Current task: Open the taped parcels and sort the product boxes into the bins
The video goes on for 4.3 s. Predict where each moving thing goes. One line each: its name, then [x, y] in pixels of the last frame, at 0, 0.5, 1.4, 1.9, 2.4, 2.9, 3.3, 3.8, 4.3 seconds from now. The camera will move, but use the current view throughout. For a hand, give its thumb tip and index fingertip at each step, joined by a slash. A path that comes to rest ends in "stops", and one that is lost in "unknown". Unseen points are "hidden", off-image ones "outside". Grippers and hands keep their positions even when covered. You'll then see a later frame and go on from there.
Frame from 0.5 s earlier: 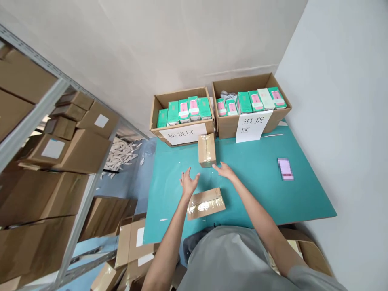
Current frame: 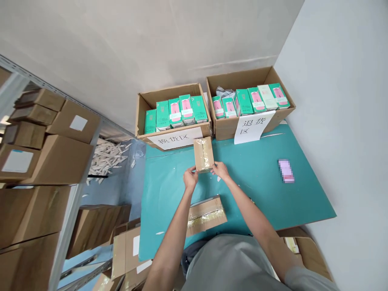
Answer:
long taped cardboard parcel: [206, 216] [206, 216] [215, 218] [215, 223] [214, 228] [212, 227] [214, 224] [215, 221] [217, 222]
taped cardboard parcel with white label: [204, 154] [221, 151] stops
yellow and black utility knife: hidden hidden [250, 207] [244, 216] [212, 227] [204, 230] [204, 231] [221, 221] [238, 215]
left hand: [198, 170]/[198, 166] [215, 166]/[216, 164] [210, 225]/[197, 214] [210, 232]/[201, 217] [208, 234]/[202, 218] [208, 234]/[202, 217] [208, 233]/[201, 217] [207, 232]/[200, 216] [205, 233]/[199, 217]
right hand: [211, 165]/[211, 167] [226, 159]/[227, 163] [247, 204]/[249, 200] [238, 209]/[243, 205] [219, 224]/[215, 219] [212, 225]/[209, 224] [209, 229]/[207, 227] [225, 217]/[226, 218] [244, 213]/[241, 214]

